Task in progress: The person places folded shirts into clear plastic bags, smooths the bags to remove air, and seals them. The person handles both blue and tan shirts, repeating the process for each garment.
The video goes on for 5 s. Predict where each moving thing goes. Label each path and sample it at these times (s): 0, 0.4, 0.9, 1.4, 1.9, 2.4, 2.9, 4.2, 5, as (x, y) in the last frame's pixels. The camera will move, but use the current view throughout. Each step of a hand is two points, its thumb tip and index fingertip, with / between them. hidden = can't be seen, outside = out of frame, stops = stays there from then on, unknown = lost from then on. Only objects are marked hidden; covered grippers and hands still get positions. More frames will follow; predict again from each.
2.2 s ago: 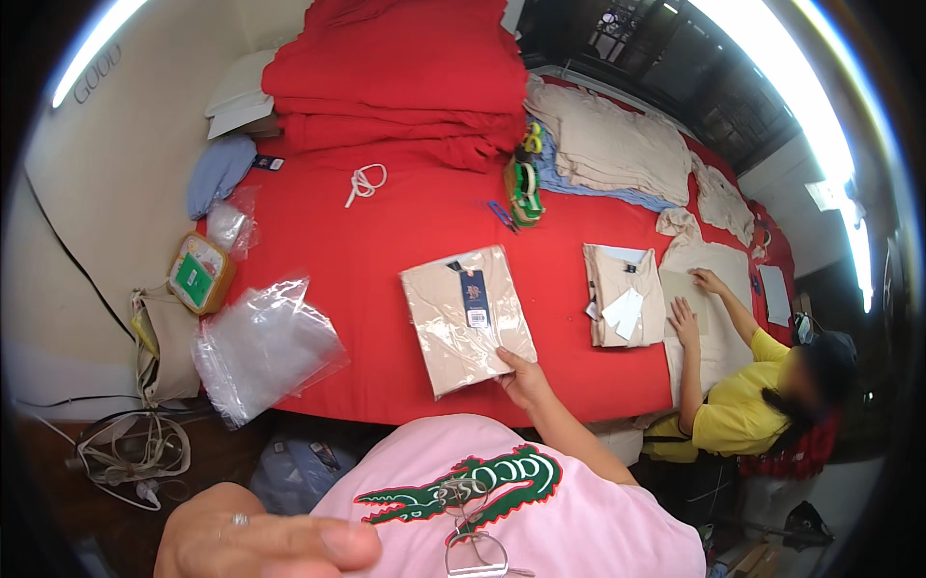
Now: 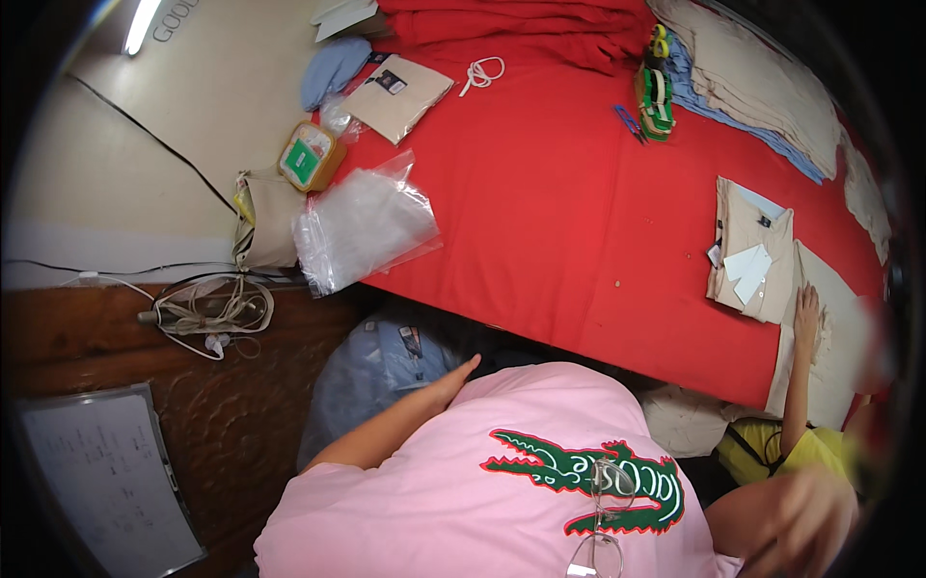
clear plastic bag: (369, 224) (369, 224) (367, 224) (337, 223) (292, 207) (286, 160) (436, 72) (667, 488) (645, 411)
folded tan shirt with navy tag: (752, 249) (752, 249) (752, 249) (752, 249) (752, 249) (752, 249) (752, 249) (755, 257) (556, 262)
left hand: (478, 357)/(491, 382) (435, 219)/(411, 195) (392, 233)/(363, 212) (374, 240)/(351, 216) (366, 234)/(338, 221) (384, 238)/(356, 212) (347, 227)/(334, 218) (736, 241)/(723, 229) (520, 268)/(499, 235)

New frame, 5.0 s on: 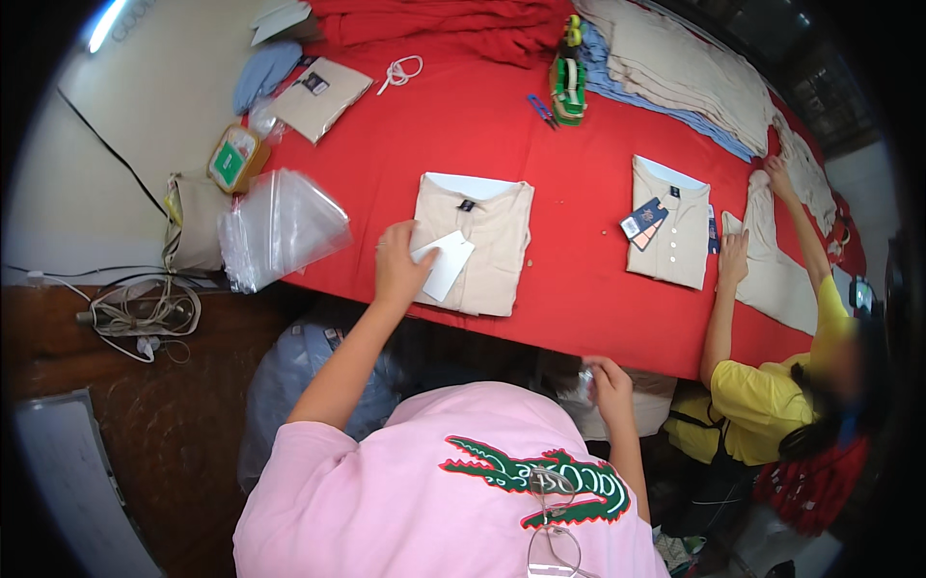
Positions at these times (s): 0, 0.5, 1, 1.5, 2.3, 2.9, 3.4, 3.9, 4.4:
clear plastic bag: (579, 387) (518, 336) (563, 340) (626, 337) (454, 270) (456, 281) (463, 332) (517, 341) (528, 338)
left hand: (436, 253)/(414, 222) (451, 253)/(448, 235) (442, 256)/(436, 240) (502, 234)/(502, 196) (377, 202)/(429, 207) (411, 247)/(421, 237) (481, 283)/(488, 280) (489, 318)/(497, 297) (479, 292)/(477, 308)
right hand: (596, 368)/(586, 362) (528, 310)/(528, 305) (630, 320)/(624, 325) (731, 352)/(721, 347) (431, 327)/(420, 330) (498, 274)/(505, 263) (545, 334)/(566, 291) (554, 305)/(549, 307) (596, 306)/(585, 316)

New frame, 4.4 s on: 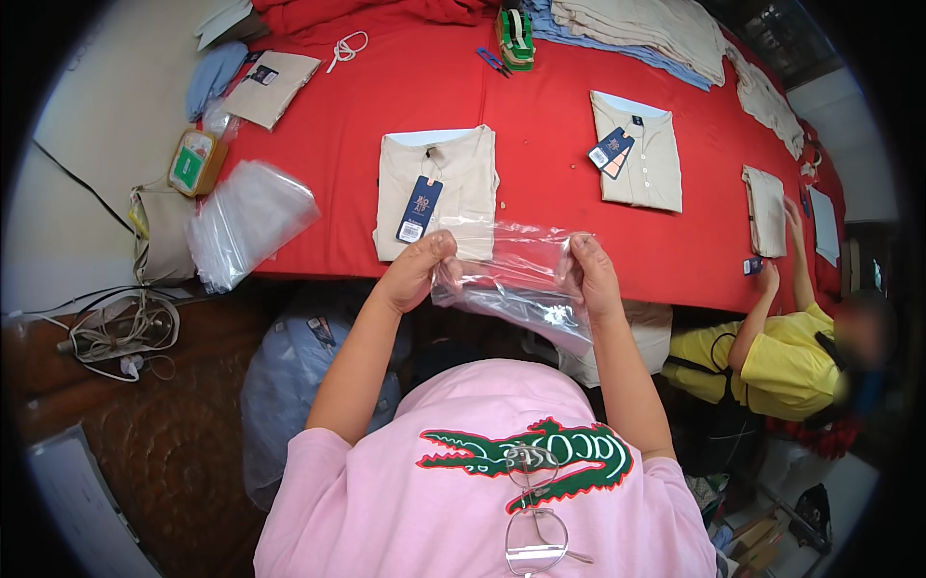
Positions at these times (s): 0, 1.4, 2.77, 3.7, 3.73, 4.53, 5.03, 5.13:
clear plastic bag: (511, 282) (465, 313) (476, 325) (451, 315) (455, 315) (447, 316) (487, 322) (487, 318)
folded tan shirt with navy tag: (437, 194) (448, 233) stops
left hand: (453, 242)/(454, 259) (462, 188)/(450, 160) (624, 521)/(793, 495) (400, 517)/(608, 438) (384, 500)/(595, 431) (381, 382)/(379, 392) (469, 345)/(475, 323) (469, 341)/(471, 325)
right hand: (577, 239)/(567, 251) (514, 313)/(509, 312) (513, 301)/(508, 303) (492, 292)/(490, 289) (495, 293)/(492, 290) (498, 304)/(493, 304) (514, 311)/(503, 311) (518, 309)/(506, 309)

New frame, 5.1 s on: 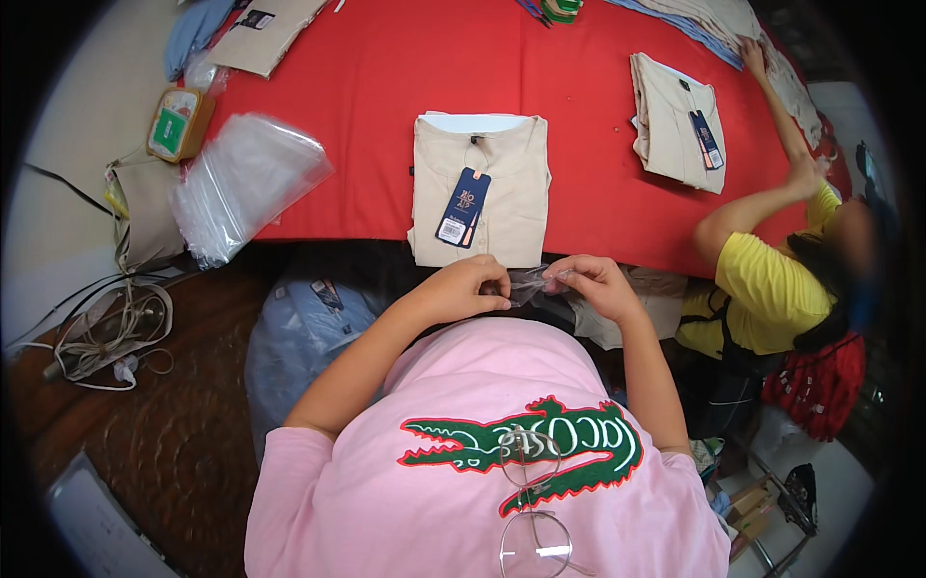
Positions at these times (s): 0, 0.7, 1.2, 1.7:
clear plastic bag: (527, 286) (514, 299) (490, 268) (470, 263)
left hand: (509, 310)/(509, 293) (482, 325)/(476, 320) (444, 276)/(444, 269) (409, 262)/(410, 259)
right hand: (560, 277)/(548, 277) (552, 286)/(554, 295) (540, 235)/(539, 235) (522, 238)/(525, 237)

